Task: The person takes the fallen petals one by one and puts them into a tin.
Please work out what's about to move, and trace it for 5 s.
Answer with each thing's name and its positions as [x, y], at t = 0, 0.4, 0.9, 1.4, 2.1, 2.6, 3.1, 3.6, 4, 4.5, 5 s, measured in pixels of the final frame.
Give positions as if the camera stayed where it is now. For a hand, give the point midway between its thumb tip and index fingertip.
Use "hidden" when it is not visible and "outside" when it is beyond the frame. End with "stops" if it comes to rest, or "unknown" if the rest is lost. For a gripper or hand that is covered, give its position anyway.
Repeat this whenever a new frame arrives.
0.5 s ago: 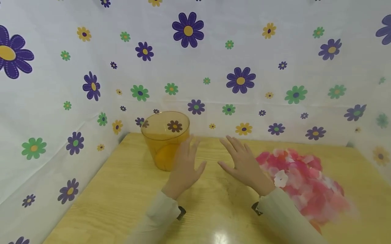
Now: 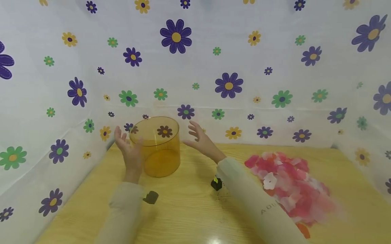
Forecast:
transparent orange plastic tub: [157, 146] [157, 146] [160, 146] [176, 148] [205, 161] [217, 170] [219, 172] [216, 173] stops
left hand: [130, 131] [134, 132] [142, 138] [158, 141] [184, 154] [194, 162] [194, 158] [194, 140] [193, 141] stops
right hand: [182, 130] [175, 133] [170, 134] [186, 139] [215, 154] [226, 162] [229, 165] [226, 164] [227, 165] [228, 165] [260, 151]

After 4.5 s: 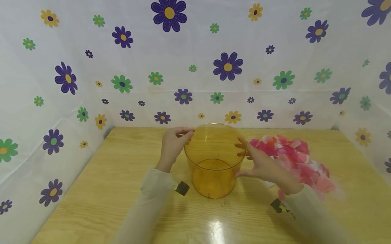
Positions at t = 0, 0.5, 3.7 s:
right hand: [227, 151] [260, 137] unknown

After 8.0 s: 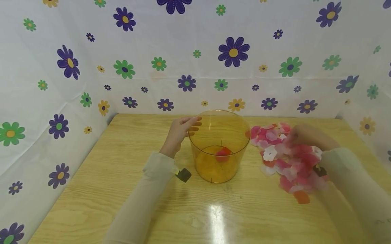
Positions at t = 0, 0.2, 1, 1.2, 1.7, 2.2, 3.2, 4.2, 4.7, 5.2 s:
pale pink petal: hidden [285, 138] [262, 109] [245, 111] [223, 127] [228, 161] stops

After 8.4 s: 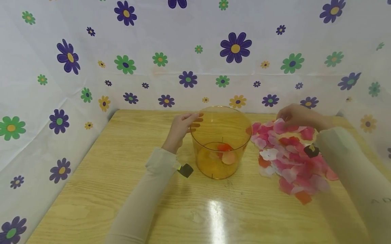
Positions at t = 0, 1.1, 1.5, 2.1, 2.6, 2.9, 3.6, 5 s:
bunch of pink, red and white petals: [282, 126] [225, 134] [220, 144] stops
right hand: [265, 126] [213, 125] [214, 126] [242, 115] [280, 129] [285, 140] [286, 148] unknown

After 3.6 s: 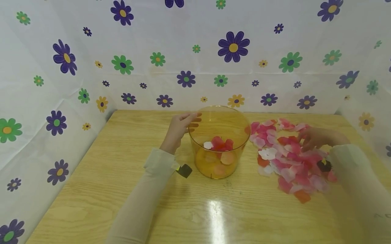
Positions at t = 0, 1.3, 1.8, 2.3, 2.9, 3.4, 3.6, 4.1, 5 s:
cream white petal: hidden [285, 142] [285, 142] [280, 139] [275, 137] [274, 140] [275, 140] [277, 139] [279, 135]

